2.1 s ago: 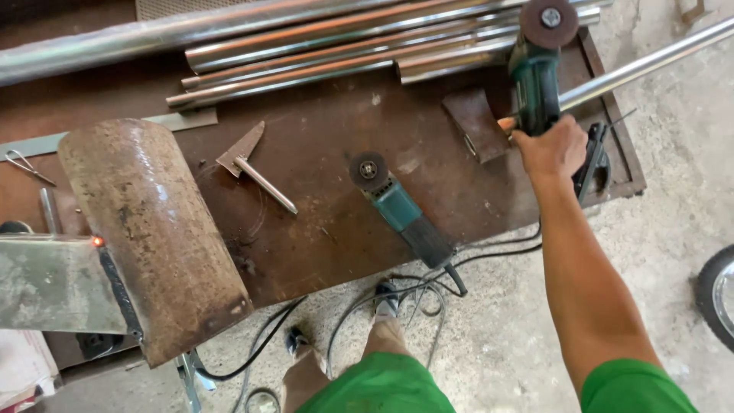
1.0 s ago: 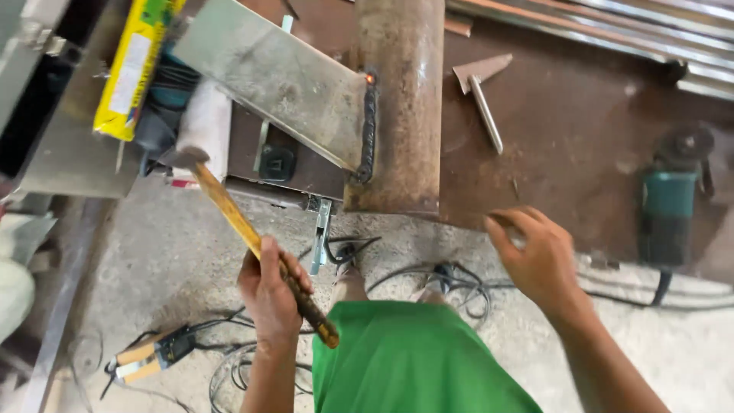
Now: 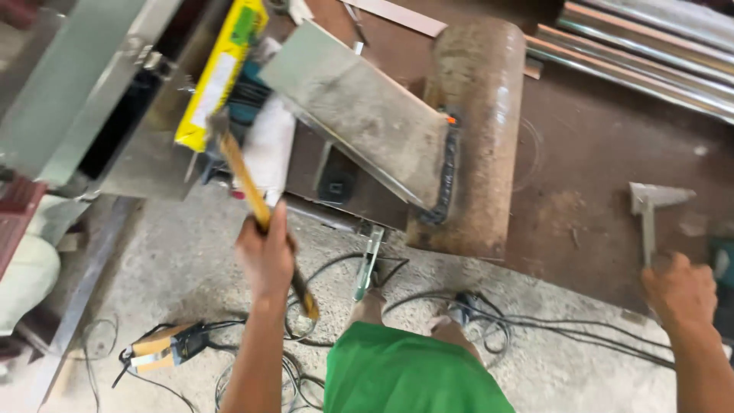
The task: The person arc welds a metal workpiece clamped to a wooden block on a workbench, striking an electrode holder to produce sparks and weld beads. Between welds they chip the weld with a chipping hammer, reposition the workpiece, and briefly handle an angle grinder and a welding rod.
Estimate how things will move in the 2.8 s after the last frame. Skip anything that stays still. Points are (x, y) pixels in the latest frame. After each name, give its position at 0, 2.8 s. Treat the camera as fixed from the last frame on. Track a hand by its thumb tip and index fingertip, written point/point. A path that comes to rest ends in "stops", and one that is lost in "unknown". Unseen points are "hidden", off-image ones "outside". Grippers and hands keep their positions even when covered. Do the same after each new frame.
yellow-handled hammer: (257, 204) (359, 189)
steel chipping hammer: (648, 224) (702, 276)
steel box welded to rusty cylinder: (424, 143) (581, 197)
left hand: (283, 207)/(282, 227) (369, 214)/(367, 209)
right hand: (649, 273)/(670, 254) outside

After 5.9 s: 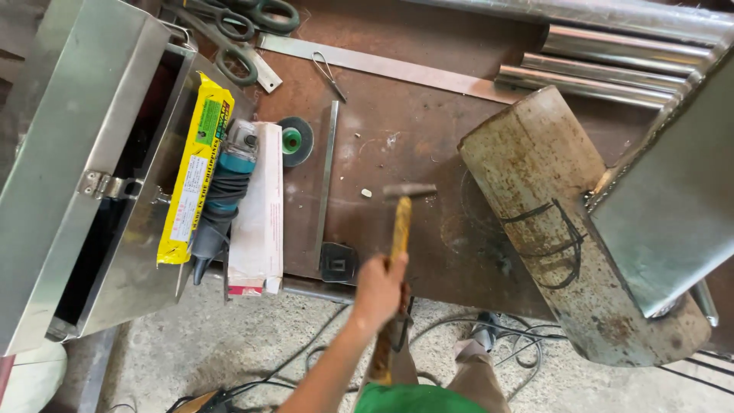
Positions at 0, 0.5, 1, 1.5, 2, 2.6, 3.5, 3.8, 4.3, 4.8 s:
yellow-handled hammer: (397, 258) (349, 209) (371, 227) (371, 227) (371, 227) (371, 227) (371, 227) (371, 227) (326, 217) (570, 296)
steel box welded to rusty cylinder: hidden hidden hidden (570, 223) (532, 216) (497, 200) (522, 209) stops
left hand: (402, 252)/(404, 275) (373, 195)/(355, 195) (460, 146)/(445, 173) (512, 322)/(494, 360) (438, 332)/(450, 353) (418, 282)/(414, 294) (322, 355)/(328, 370) (345, 296)/(336, 301) (344, 247)/(330, 257) outside

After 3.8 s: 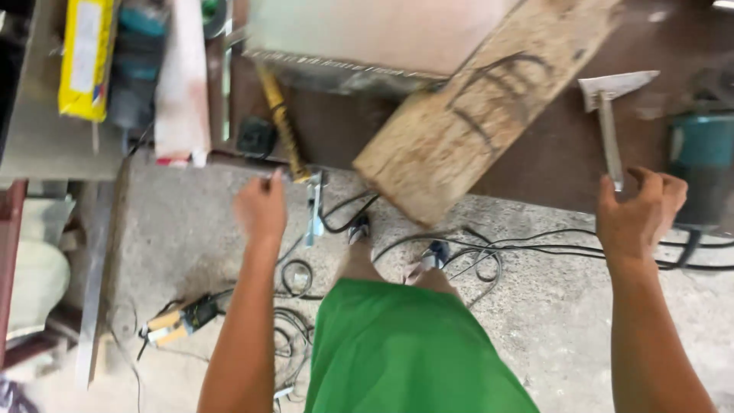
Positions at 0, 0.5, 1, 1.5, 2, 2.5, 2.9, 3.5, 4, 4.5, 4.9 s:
yellow-handled hammer: (276, 106) (238, 78) (399, 68) (559, 42) (584, 37) (581, 36) (596, 41) (520, 81) (528, 89) (503, 105) (535, 60)
steel box welded to rusty cylinder: (442, 69) (442, 69) (442, 69) (428, 58) (428, 68) (421, 72) (419, 84) (416, 67) (406, 71) stops
left hand: (278, 178)/(273, 187) (274, 126)/(263, 139) (386, 236)/(384, 232) (400, 204)/(392, 236) (398, 203)/(389, 229) (394, 205)/(387, 226) (396, 205)/(390, 229) (387, 198)/(382, 222) (384, 197)/(378, 226) stops
right hand: (609, 181)/(631, 172) (514, 263)/(522, 262) (381, 157)/(415, 129) (552, 106)/(572, 95) (587, 73)/(615, 88) (570, 83)/(604, 96) (581, 86)/(613, 102) (524, 129)/(554, 137) (512, 135)/(544, 151) (503, 146)/(536, 157) (528, 107)/(561, 124)

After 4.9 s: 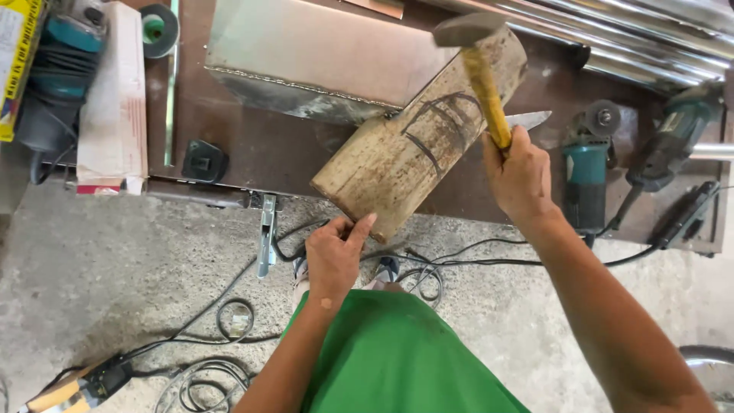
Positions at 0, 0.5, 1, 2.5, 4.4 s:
yellow-handled hammer: (489, 101) (359, 183) (306, 144) (403, 79) (400, 93)
black electrode holder: (686, 215) (686, 215) (674, 232) (489, 68) (509, 86)
left hand: (374, 214)/(365, 242) (398, 209)/(398, 200) (324, 162)/(312, 177) (372, 102)/(374, 102) (380, 120)/(369, 99)
right hand: (484, 138)/(509, 152) (434, 231)/(415, 235) (658, 239)/(660, 261) (485, 107)/(501, 79) (494, 126)/(515, 100)

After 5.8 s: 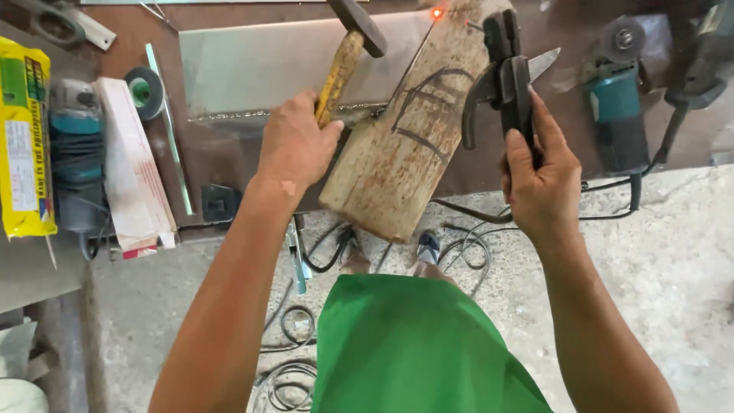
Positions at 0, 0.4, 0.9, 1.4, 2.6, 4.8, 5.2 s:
yellow-handled hammer: (333, 89) (367, 114) (370, 114) (367, 122) (362, 82) (326, 115) (328, 111)
black electrode holder: (512, 86) (469, 100) (450, 92) (462, 95) (482, 103) (419, 117) (420, 116)
left hand: (335, 122)/(321, 113) (364, 148)/(340, 140) (361, 151)/(344, 154) (362, 148)/(347, 153) (353, 116)/(332, 120) (316, 149)/(306, 152) (314, 156)/(315, 168)
right hand: (514, 130)/(526, 95) (478, 138)/(483, 103) (462, 130)/(468, 96) (467, 129)/(474, 97) (492, 141)/(497, 122) (427, 149)/(437, 124) (427, 148)/(440, 127)

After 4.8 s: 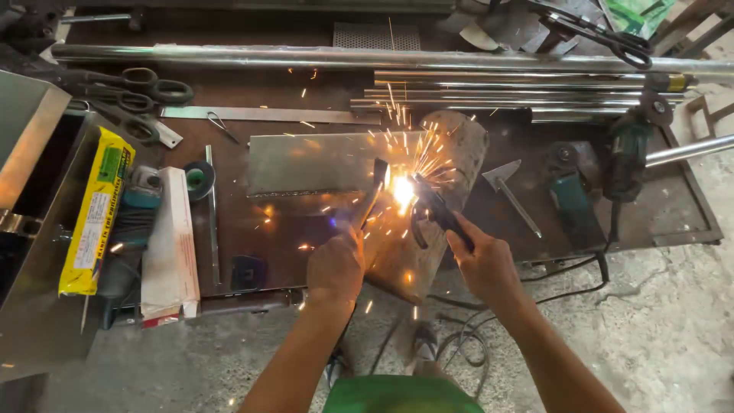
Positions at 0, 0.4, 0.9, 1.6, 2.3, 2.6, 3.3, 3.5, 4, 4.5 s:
yellow-handled hammer: (362, 212) (362, 210) (364, 213) (366, 205) (353, 215) (345, 210) (353, 214) stops
black electrode holder: (439, 213) (440, 213) (441, 213) (461, 196) (441, 209) (436, 203) stops
left hand: (354, 238)/(343, 241) (350, 245)/(348, 256) (357, 245)/(347, 248) (364, 230)/(335, 221) (351, 236)/(332, 238) (344, 235)/(321, 231) (349, 227)/(328, 222) (350, 233)/(334, 229) (351, 234)/(336, 233) (348, 235)/(339, 241)
right hand: (448, 236)/(452, 219) (449, 236)/(455, 221) (449, 236)/(455, 222) (471, 227)/(475, 210) (457, 234)/(458, 215) (451, 227)/(451, 209) (447, 223)/(454, 210) (447, 220)/(452, 210) (443, 219)/(449, 206) (442, 220)/(445, 206)

